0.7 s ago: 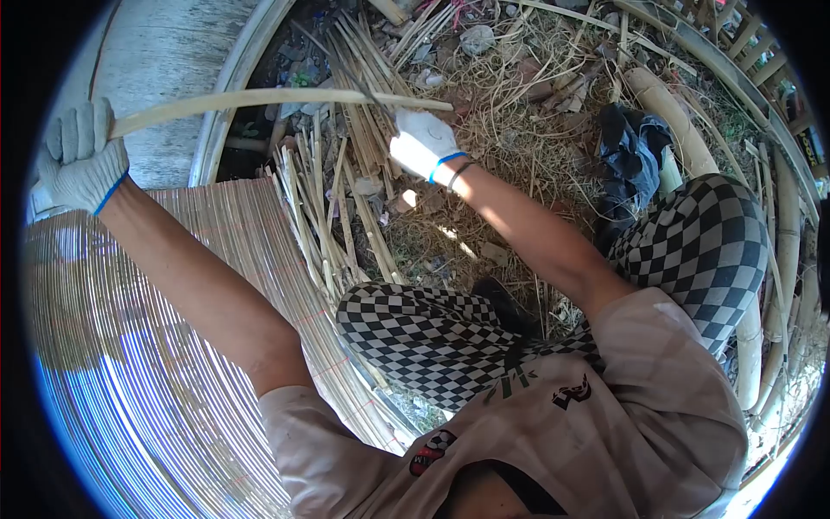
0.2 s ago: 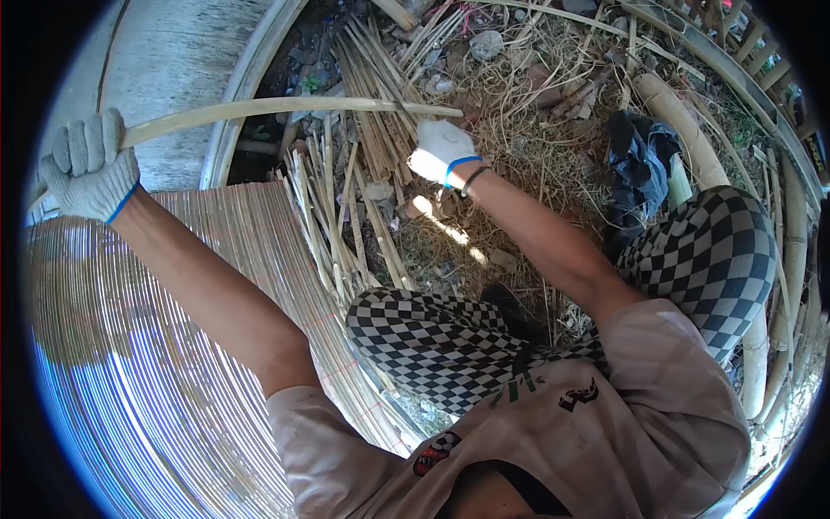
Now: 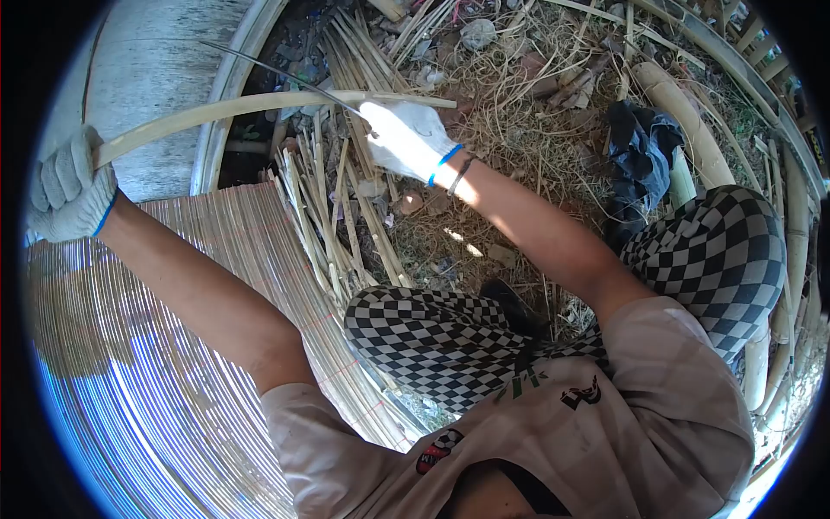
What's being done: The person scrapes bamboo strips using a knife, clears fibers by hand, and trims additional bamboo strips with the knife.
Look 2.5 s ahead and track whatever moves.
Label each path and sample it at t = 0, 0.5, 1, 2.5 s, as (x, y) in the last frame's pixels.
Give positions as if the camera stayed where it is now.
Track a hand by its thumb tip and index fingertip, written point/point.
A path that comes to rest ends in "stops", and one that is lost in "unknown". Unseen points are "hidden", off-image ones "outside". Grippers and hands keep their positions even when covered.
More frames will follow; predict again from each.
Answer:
long-bladed knife: (296, 80) (404, 97) (388, 76) (320, 74)
right hand: (380, 131)/(381, 122) (430, 137)/(434, 130) (412, 132)/(419, 122) (380, 143)/(385, 129)

